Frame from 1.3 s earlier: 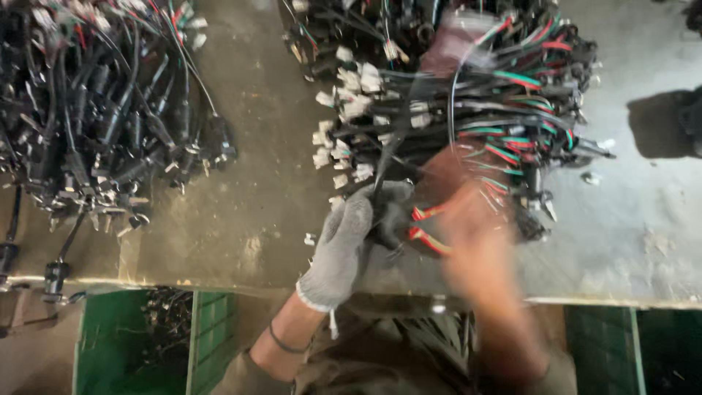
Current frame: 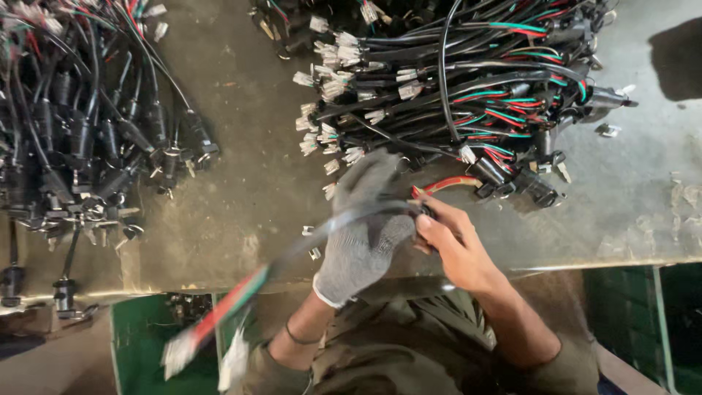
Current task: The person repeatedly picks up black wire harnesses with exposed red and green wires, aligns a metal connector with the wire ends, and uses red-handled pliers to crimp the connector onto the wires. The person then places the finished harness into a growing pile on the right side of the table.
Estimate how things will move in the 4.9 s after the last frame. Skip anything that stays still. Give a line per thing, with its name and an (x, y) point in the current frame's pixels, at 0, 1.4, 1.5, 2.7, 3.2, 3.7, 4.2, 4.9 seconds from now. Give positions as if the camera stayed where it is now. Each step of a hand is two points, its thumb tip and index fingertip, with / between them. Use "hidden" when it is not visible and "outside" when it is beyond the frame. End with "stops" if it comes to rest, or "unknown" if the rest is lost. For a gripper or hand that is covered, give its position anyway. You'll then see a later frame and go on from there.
red-handled pliers: (430, 195) (428, 199) (457, 202) (423, 236) (424, 240) (426, 237) (410, 203) (410, 203)
black wire harness with key switch: (324, 228) (388, 136) (404, 135) (454, 145) (490, 164) (450, 141) (202, 101) (192, 80)
black wire harness with key switch: (443, 49) (443, 49) (443, 49) (443, 49) (443, 49) (443, 49) (443, 49) (496, 197)
left hand: (408, 228)/(409, 203) (376, 226)/(384, 207) (383, 235)/(395, 215) (403, 257)/(381, 205) (392, 247)/(385, 199) (409, 271)/(405, 212) (233, 164)/(177, 120) (452, 205)/(425, 158)
right hand: (423, 224)/(408, 216) (420, 219)/(437, 197) (439, 215)/(436, 208) (422, 244)/(423, 217) (415, 252)/(422, 223) (412, 239)/(413, 220) (405, 170)/(436, 136) (609, 195)/(596, 174)

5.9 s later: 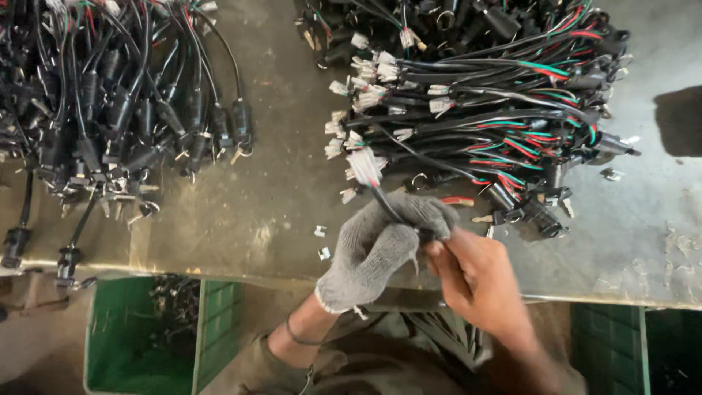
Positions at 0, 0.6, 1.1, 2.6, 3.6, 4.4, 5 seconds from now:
black wire harness with key switch: (397, 217) (547, 285) (334, 201) (366, 203) (385, 192) (358, 217) (377, 197)
left hand: (402, 223)/(418, 199) (468, 302)/(474, 287) (402, 220)/(401, 204) (414, 243)/(408, 220) (404, 239)/(412, 219) (410, 265)/(427, 236) (418, 254)/(427, 249)
right hand: (436, 243)/(443, 246) (679, 243)/(652, 253) (415, 235)/(435, 209) (418, 255)/(414, 229) (418, 250)/(406, 233) (415, 256)/(400, 244) (423, 264)/(404, 235)

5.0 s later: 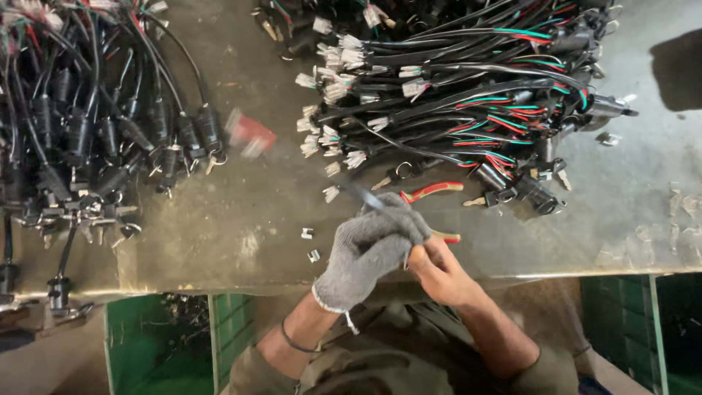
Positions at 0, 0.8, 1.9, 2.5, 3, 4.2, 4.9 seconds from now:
red-handled pliers: (426, 204) (449, 205) (413, 244) (419, 249) (417, 252) (426, 201) (426, 201)
black wire harness with key switch: (356, 192) (375, 146) (406, 161) (428, 153) (472, 211) hidden hidden
black wire harness with key switch: (516, 69) (516, 69) (516, 69) (516, 69) (516, 69) hidden (506, 183)
left hand: (407, 246)/(416, 240) (382, 249)/(395, 230) (397, 268)/(371, 214) (383, 261)/(378, 213) (406, 315)/(413, 248) (423, 226)/(420, 172) (426, 239)/(426, 218)
right hand: (416, 254)/(396, 224) (436, 218)/(436, 200) (406, 251)/(408, 228) (409, 261)/(424, 238) (383, 262)/(406, 245) unknown

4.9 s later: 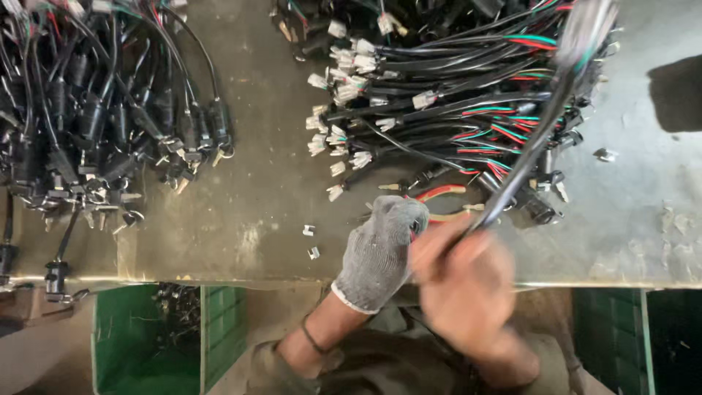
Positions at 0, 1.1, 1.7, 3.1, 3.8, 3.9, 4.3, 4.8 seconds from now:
black wire harness with key switch: (507, 192) (531, 303) (325, 227) (320, 221) (335, 190) (331, 192) (326, 237) (354, 140)
left hand: (426, 244)/(427, 223) (482, 330)/(485, 313) (390, 229)/(392, 215) (393, 241)/(388, 224) (399, 247)/(402, 226) (404, 248)/(404, 228) (407, 283)/(419, 254) (399, 237)/(401, 206)
right hand: (482, 241)/(456, 250) (675, 264)/(631, 302) (409, 238)/(408, 203) (413, 246)/(409, 220) (419, 241)/(407, 232) (416, 244)/(408, 247) (407, 270)/(390, 267) (420, 235)/(423, 211)

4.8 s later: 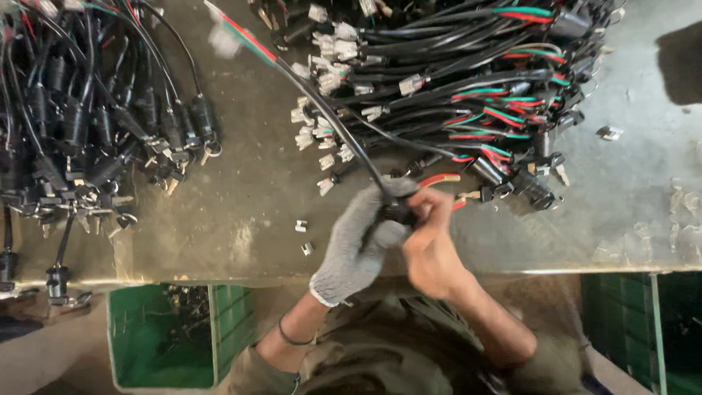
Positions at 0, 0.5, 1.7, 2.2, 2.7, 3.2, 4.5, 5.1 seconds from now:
red-handled pliers: (437, 189) (469, 206) (418, 235) (413, 243) (400, 231) (411, 208) stops
black wire harness with key switch: (340, 129) (438, 125) (437, 128) (461, 134) (457, 139) hidden hidden hidden
black wire harness with key switch: (428, 149) (428, 149) (428, 149) (428, 149) (428, 149) (424, 151) (407, 273) (484, 297)
left hand: (392, 227)/(393, 195) (384, 241)/(399, 220) (392, 257)/(376, 202) (391, 259)/(380, 203) (389, 256)/(377, 200) (245, 183)/(197, 151) (394, 251)/(409, 236) (461, 306)/(477, 301)
right hand: (415, 223)/(418, 199) (452, 207)/(452, 189) (418, 240)/(430, 225) (404, 248)/(417, 229) (406, 240)/(411, 221) (432, 165)/(450, 148) (381, 268)/(382, 242) (538, 274)/(492, 275)

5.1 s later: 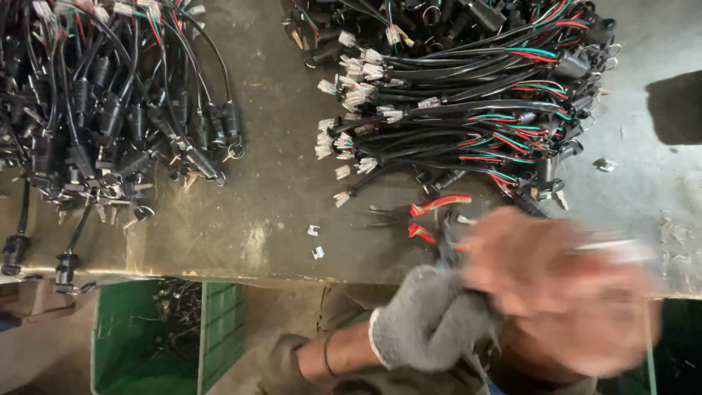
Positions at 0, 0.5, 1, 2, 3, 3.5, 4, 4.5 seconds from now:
red-handled pliers: (423, 219) (423, 219) (423, 219) (423, 219) (423, 219) (412, 224) (435, 230) (429, 235)
black wire harness with key switch: (494, 296) (485, 193) (341, 215) (382, 172) (410, 156) (397, 146) (491, 208) (450, 182)
left hand: (466, 313)/(481, 310) (410, 239)/(422, 238) (409, 242)/(404, 221) (421, 255)/(406, 203) (427, 253)/(434, 241) (376, 228)/(385, 214) (394, 254)/(410, 218) (415, 273)/(399, 206)
right hand: (544, 274)/(501, 277) (606, 181)/(562, 160) (424, 248)/(433, 220) (429, 259)/(420, 228) (431, 254)/(422, 226) (412, 247)/(433, 217) (425, 243)/(432, 221) (421, 253)/(424, 230)

